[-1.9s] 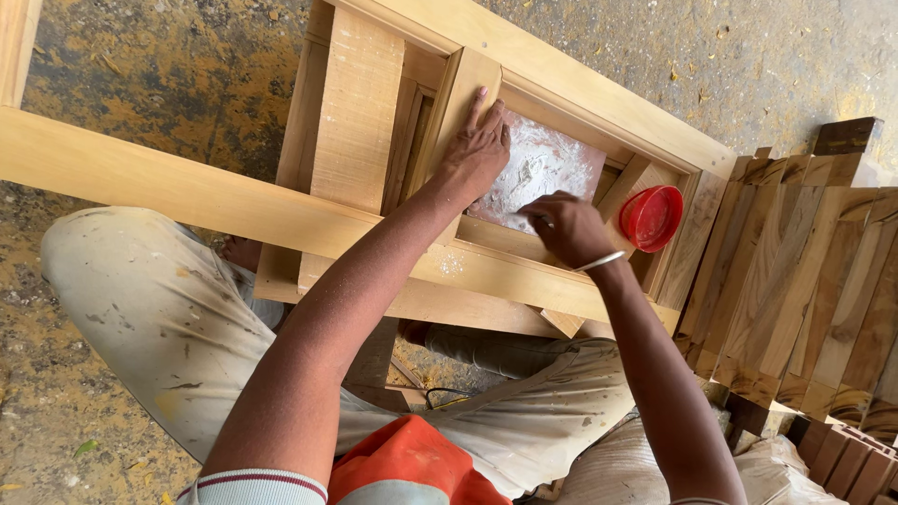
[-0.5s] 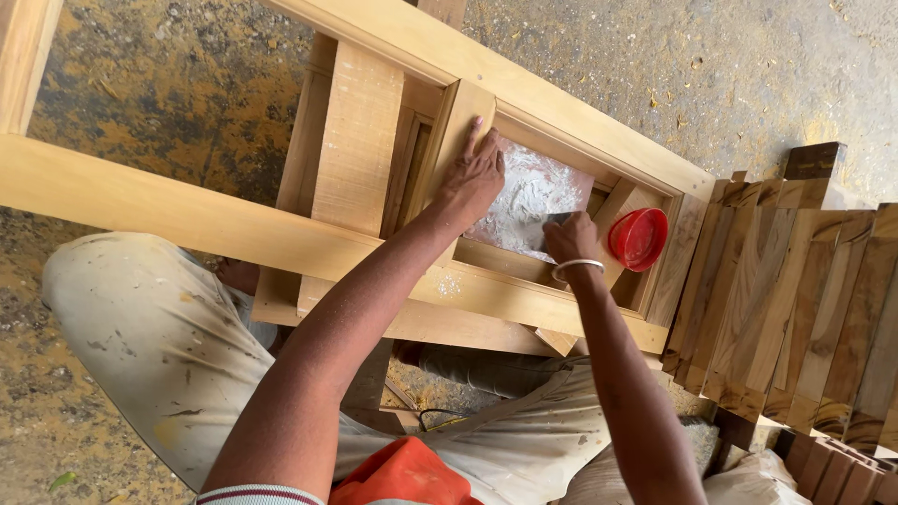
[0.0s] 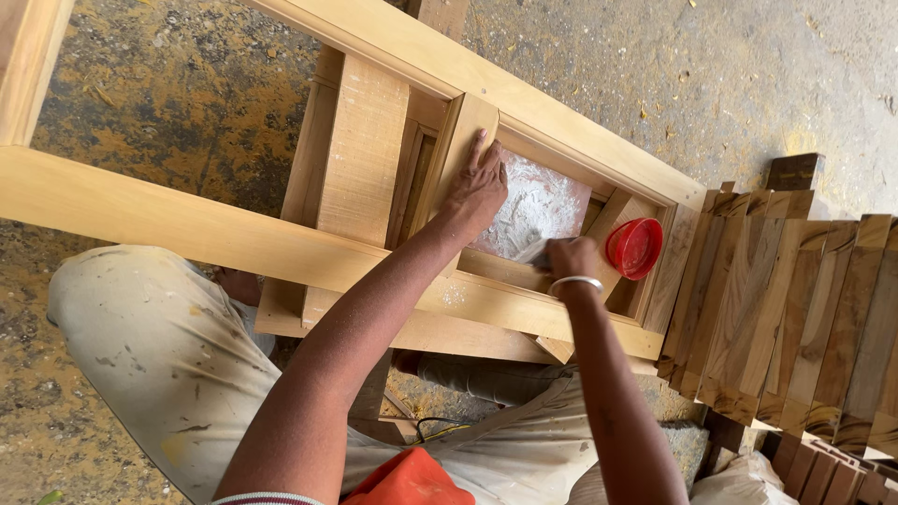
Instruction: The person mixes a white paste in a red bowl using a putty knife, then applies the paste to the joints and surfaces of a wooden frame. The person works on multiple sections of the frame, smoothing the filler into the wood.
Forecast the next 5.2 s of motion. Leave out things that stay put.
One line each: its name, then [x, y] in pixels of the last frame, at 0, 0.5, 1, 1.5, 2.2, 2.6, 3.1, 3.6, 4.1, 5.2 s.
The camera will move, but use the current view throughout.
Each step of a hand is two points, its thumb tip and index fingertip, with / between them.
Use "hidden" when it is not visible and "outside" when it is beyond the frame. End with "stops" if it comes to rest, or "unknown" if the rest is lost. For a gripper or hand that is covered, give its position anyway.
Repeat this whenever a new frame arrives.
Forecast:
metal putty knife: [536, 252] [525, 230] [516, 235] [564, 215] [563, 241] [556, 230] [558, 230] [555, 234] [545, 201] [497, 224]
reddish mixing tile with white paste: [528, 212] [528, 212] [528, 212] [528, 212] [515, 190] [512, 189] [514, 189] [566, 197] [525, 205] [519, 201]
left hand: [481, 182]/[501, 156] [480, 182]/[502, 155] [475, 183]/[497, 157] [472, 178]/[494, 158] [564, 171]/[562, 150] [569, 179]/[553, 144] [568, 178]/[549, 141] [542, 212]/[533, 188] [464, 191]/[468, 186] [467, 161]/[462, 170]
right hand: [551, 240]/[543, 246] [541, 212]/[537, 217] [523, 243]/[513, 231] [563, 222]/[567, 228] [562, 234]/[558, 234] [557, 223]/[552, 239] [557, 226]/[549, 241] [555, 231]/[547, 241] [544, 207]/[543, 203] [512, 219]/[489, 224]

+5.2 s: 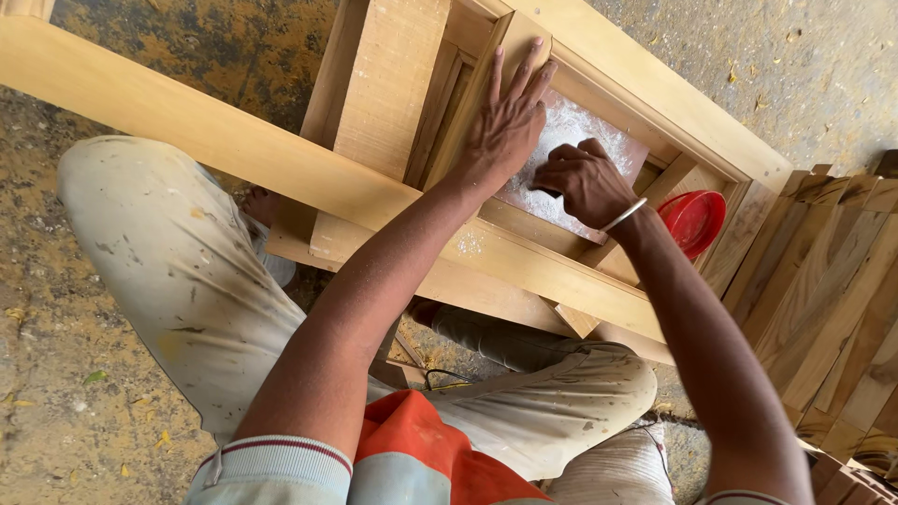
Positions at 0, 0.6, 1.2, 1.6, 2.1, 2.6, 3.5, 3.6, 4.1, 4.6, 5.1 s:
metal putty knife: [543, 187] [581, 157] [587, 186] [564, 178] [552, 178] [583, 162] [592, 165] [601, 176] [566, 205] [584, 189] [554, 201]
left hand: [521, 111]/[513, 122] [530, 108]/[518, 118] [536, 108]/[524, 112] [536, 109]/[523, 115] [531, 115]/[523, 113] [529, 117]/[517, 126] [528, 113]/[519, 122] [531, 114]/[521, 126] [541, 114]/[536, 109] [538, 115]/[529, 123] [544, 110]/[538, 100]
right hand: [561, 183]/[534, 185] [585, 167]/[574, 159] [582, 186]/[580, 198] [588, 173]/[575, 178] [560, 192]/[551, 174] [587, 174]/[574, 162] [603, 174]/[591, 174] [602, 182]/[604, 188] [581, 196]/[577, 200] [604, 174]/[603, 185] [575, 210]/[564, 205]

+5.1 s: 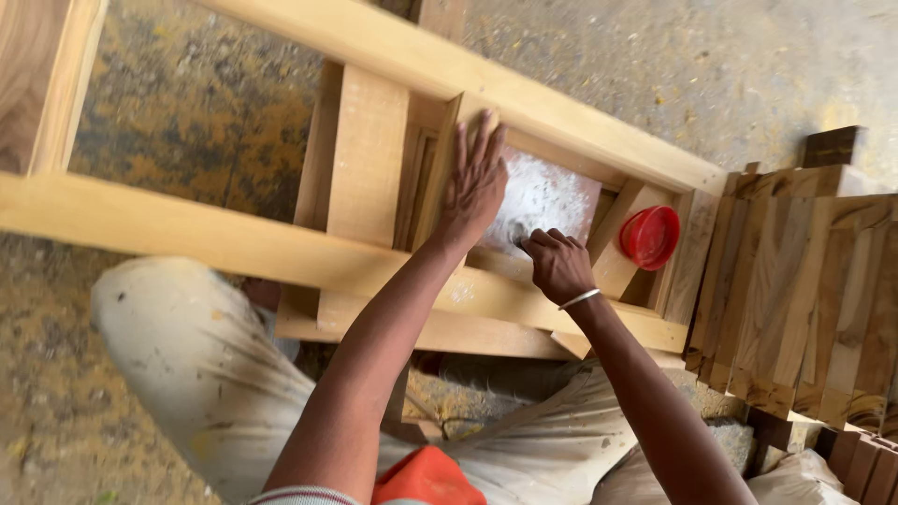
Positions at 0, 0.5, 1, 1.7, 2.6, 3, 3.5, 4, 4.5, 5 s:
metal putty knife: [522, 238] [533, 207] [525, 230] [524, 194] [545, 182] [542, 216] [556, 246] [550, 227] [513, 255] [523, 201]
left hand: [498, 164]/[491, 156] [493, 174]/[485, 181] [494, 173]/[484, 176] [491, 173]/[483, 175] [487, 171]/[479, 181] [486, 174]/[480, 185] [496, 174]/[485, 178] [492, 171]/[486, 170] [489, 173]/[483, 176] [491, 176]/[481, 182]
right hand: [541, 243]/[531, 240] [551, 223]/[525, 221] [545, 229]/[519, 229] [544, 202]/[524, 196] [555, 189]/[539, 181] [558, 222]/[539, 216] [551, 255]/[554, 264] [553, 217]/[551, 224] [525, 263]/[519, 262] [533, 202]/[514, 199]

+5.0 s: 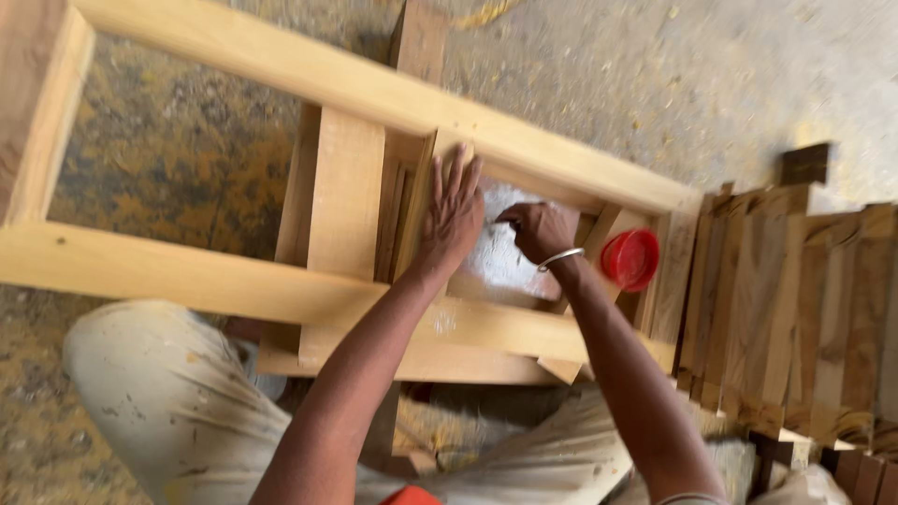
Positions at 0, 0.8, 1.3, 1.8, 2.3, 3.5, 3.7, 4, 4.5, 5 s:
metal putty knife: [505, 220] [515, 238] [491, 233] [530, 211] [515, 200] [534, 235] [556, 232] [533, 204] [500, 247] [513, 271]
left hand: [472, 198]/[463, 204] [467, 199]/[459, 208] [464, 204]/[456, 209] [463, 200]/[457, 207] [464, 201]/[457, 209] [471, 190]/[465, 186] stops
right hand: [515, 221]/[497, 218] [533, 244]/[513, 239] [510, 246]/[494, 226] [542, 216]/[525, 209] [527, 203]/[513, 197] [528, 235]/[529, 235] [549, 240]/[556, 241] [544, 203]/[538, 199] [518, 258]/[487, 251] [522, 286]/[505, 278]

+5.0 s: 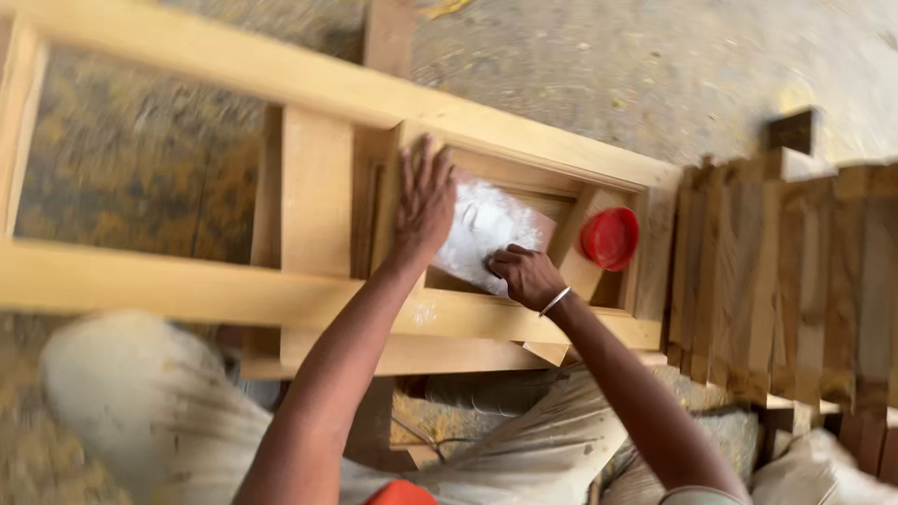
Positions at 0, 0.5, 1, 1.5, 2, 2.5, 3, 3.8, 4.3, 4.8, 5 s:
metal putty knife: [497, 262] [490, 255] [571, 351] [406, 311] [415, 288] [395, 304] [483, 333] [504, 359] [513, 349] [424, 266] [419, 273]
left hand: [443, 196]/[440, 187] [455, 177]/[449, 157] [480, 385]/[479, 323] [325, 237]/[282, 198] [317, 231]/[282, 203] [313, 224]/[283, 197] [363, 307]/[377, 266] [372, 299]/[370, 250] [386, 346]/[416, 309] [310, 238]/[294, 211] [307, 235]/[292, 215]
right hand: [507, 276]/[489, 269] [511, 259]/[486, 256] [572, 355]/[571, 335] [428, 325]/[406, 313] [429, 286]/[420, 275] [395, 305]/[394, 298] [482, 335]/[475, 327] [508, 359]/[505, 356] [514, 349]/[514, 346] [436, 266]/[422, 262] [432, 273]/[417, 269]

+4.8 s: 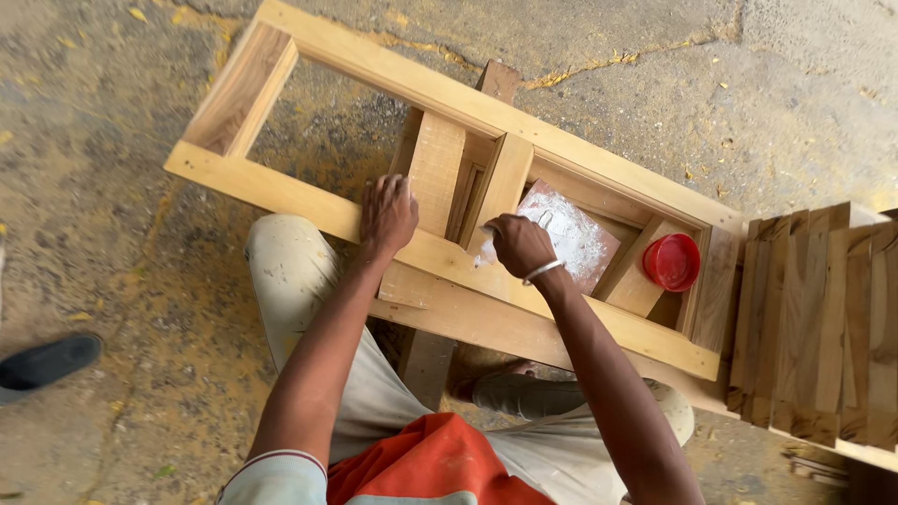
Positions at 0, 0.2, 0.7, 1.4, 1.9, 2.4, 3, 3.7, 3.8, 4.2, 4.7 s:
metal putty knife: [490, 231] [484, 239] [470, 253] [479, 278] [482, 270] [540, 157] [553, 130] [513, 134] [512, 148] [526, 132] [524, 151]
left hand: [411, 194]/[406, 172] [408, 196]/[401, 182] [404, 203]/[396, 194] [403, 202]/[396, 194] [404, 203]/[397, 196] [408, 206]/[401, 198] [409, 202]/[398, 191] [409, 202]/[398, 191] [409, 202]/[397, 192] [410, 207]/[401, 203] [408, 201]/[397, 195]
right hand: [499, 230]/[488, 230] [495, 238]/[483, 237] [488, 243]/[466, 243] [504, 277]/[478, 277] [488, 275]/[477, 276] [541, 158]/[537, 148] [559, 122]/[561, 135] [525, 134]/[511, 137] [525, 134]/[510, 140] [534, 124]/[520, 135] [540, 129]/[520, 146]

